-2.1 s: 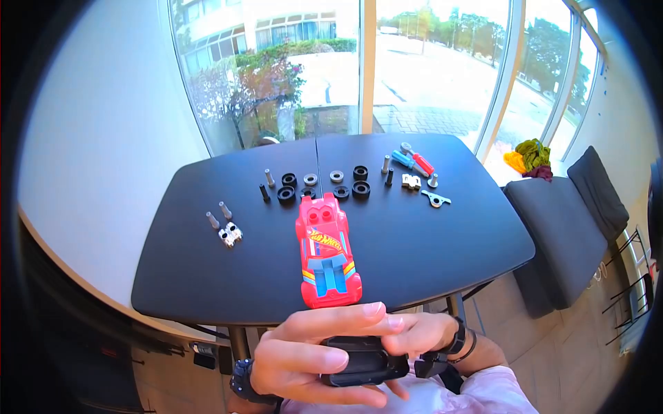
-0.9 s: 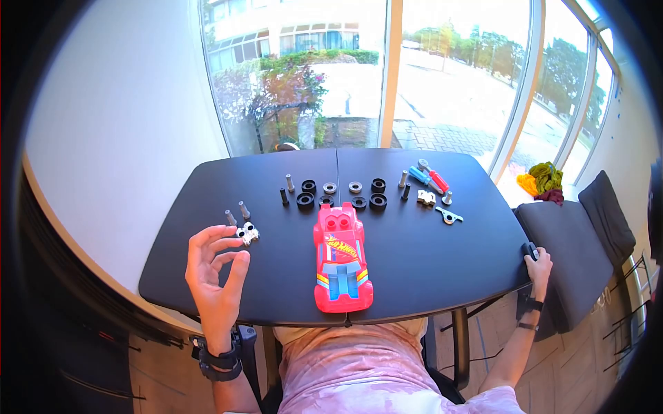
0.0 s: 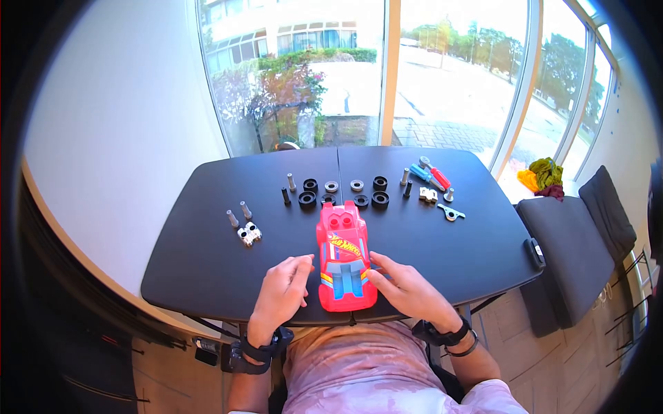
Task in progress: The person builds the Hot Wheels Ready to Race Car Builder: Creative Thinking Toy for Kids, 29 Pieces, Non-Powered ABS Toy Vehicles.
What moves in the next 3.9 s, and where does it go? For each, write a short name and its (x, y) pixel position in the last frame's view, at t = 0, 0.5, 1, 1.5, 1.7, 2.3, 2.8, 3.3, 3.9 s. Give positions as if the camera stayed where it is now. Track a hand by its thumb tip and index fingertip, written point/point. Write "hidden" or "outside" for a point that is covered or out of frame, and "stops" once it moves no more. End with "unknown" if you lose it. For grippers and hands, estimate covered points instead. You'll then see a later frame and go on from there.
red toy car body: (344, 257) (352, 258) (357, 324) (364, 289) (333, 304) (393, 270) (413, 258) (408, 258) (411, 252)
black toy tire: (308, 200) (308, 200) (308, 200) (308, 200) (308, 200) (308, 200) (308, 200) (308, 200) (324, 232)
left hand: (308, 260)/(313, 259) (336, 284)/(324, 252) (307, 344)/(284, 301) (266, 279)/(328, 271) (283, 286)/(321, 265) (321, 341)/(337, 283) (260, 282)/(265, 277) (284, 241)/(282, 231) (317, 241)/(313, 234)
right hand: (369, 273)/(371, 253) (377, 274)/(372, 256) (441, 260)/(393, 280) (394, 324)/(397, 274) (380, 338)/(357, 311) (402, 316)/(411, 262) (433, 277)/(406, 263) (429, 273)/(400, 266) (431, 270)/(398, 266)

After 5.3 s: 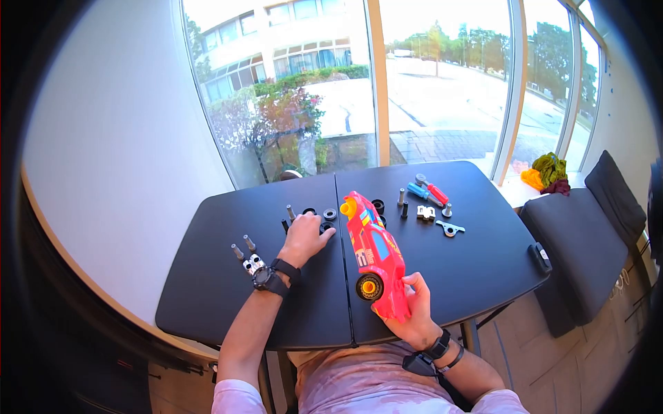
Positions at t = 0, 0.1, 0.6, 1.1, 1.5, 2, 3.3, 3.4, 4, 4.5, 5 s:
black wheel rim ring: (326, 228) (326, 227) (344, 276) (367, 289) (367, 290) (370, 287) stops
black toy bolt: (285, 226) (285, 226) (285, 226) (285, 226) (285, 226) hidden (358, 290) stops
left hand: (331, 231)/(318, 227) (331, 232)/(318, 226) (343, 291)/(338, 260) (362, 305)/(366, 275) (365, 304)/(362, 283) (291, 228)/(292, 227) (357, 297)/(363, 278) (363, 298)/(367, 276) (357, 296)/(357, 269) stops

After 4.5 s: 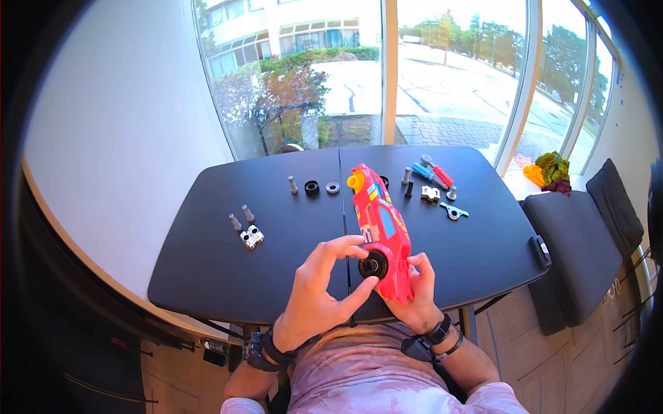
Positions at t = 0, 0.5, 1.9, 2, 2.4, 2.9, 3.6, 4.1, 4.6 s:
black toy tire: (312, 188) (312, 188) (312, 188) (312, 188) (312, 188) (312, 188) (312, 189) (334, 168) (351, 179)
left hand: (367, 276)/(361, 242) (365, 276)/(366, 245) (367, 274)/(364, 259) (365, 274)/(364, 257) (375, 280)/(364, 260) (333, 237)/(313, 245) (311, 194)/(307, 192) (334, 178)/(327, 148) (349, 193)/(338, 173)

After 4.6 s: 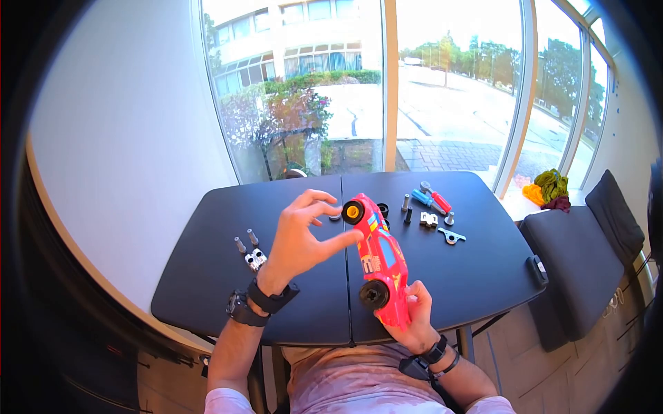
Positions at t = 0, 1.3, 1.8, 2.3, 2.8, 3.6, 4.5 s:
silver wheel rim ring: (335, 216) (332, 200) (351, 213) (347, 214) (350, 214) (352, 214) (355, 213)
left hand: (352, 227)/(342, 208) (329, 211)/(334, 185) (343, 225)/(355, 202) (345, 222)/(343, 199) (347, 225)/(349, 202) (294, 217)/(298, 216) (344, 216)/(344, 198)

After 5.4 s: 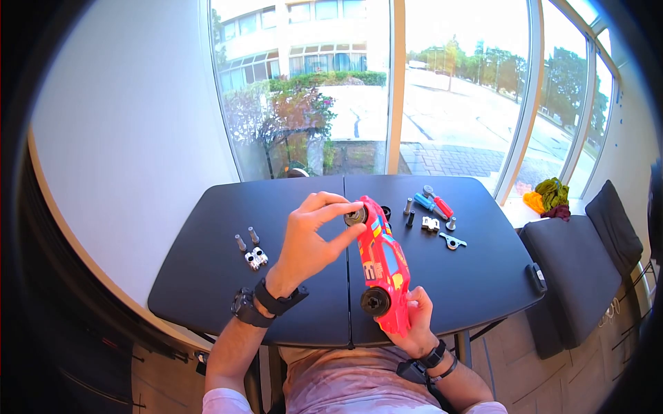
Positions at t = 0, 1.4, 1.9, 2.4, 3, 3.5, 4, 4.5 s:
black toy tire: (376, 301) (376, 300) (375, 301) (374, 301) (376, 301) (376, 302) (376, 299) (350, 298)
black toy tire: (358, 215) (357, 215) (358, 215) (357, 214) (360, 215) (359, 216) (360, 213) (340, 217)
silver wheel rim ring: (356, 215) (355, 215) (357, 215) (355, 214) (360, 216) (359, 216) (358, 213) (336, 218)
silver toy bolt: (352, 217) (351, 214) (351, 214) (351, 214) (352, 216) (351, 216) (355, 213) (333, 218)
left hand: (357, 223)/(361, 204) (351, 219)/(344, 192) (351, 222)/(350, 206) (356, 219)/(353, 205) (349, 223)/(355, 206) (350, 223)/(355, 207) (353, 226)/(342, 217) (354, 277)/(346, 255)
right hand: (410, 291)/(380, 286) (408, 292)/(379, 286) (409, 292)/(379, 285) (408, 293)/(379, 285) (408, 293)/(379, 286) (409, 293)/(379, 287) (409, 292)/(379, 286) (393, 293)/(385, 268)

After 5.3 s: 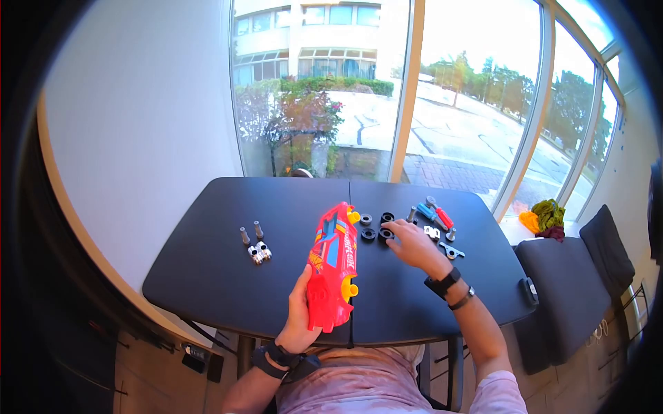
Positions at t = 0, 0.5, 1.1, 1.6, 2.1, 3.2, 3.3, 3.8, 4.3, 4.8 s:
black toy tire: (385, 236) (373, 255) (347, 290) (344, 288) (345, 288) (347, 292) (347, 293) (349, 294) (348, 294) hidden
black wheel rim ring: (368, 235) (368, 235) (368, 235) (367, 233) (359, 248) (349, 292) (348, 294) (351, 296) (350, 295) hidden
left hand: (307, 264)/(334, 263) (301, 266)/(332, 263) (296, 268)/(323, 259) (295, 268)/(319, 260) (293, 268)/(321, 259) stops
right hand: (388, 240)/(385, 227) (374, 267)/(378, 249) (374, 274)/(392, 287) (371, 243)/(363, 229) (361, 264)/(359, 236) (353, 308)/(345, 277) (355, 307)/(344, 280) (356, 308)/(350, 283) (349, 305)/(352, 288) (386, 252)/(392, 260)

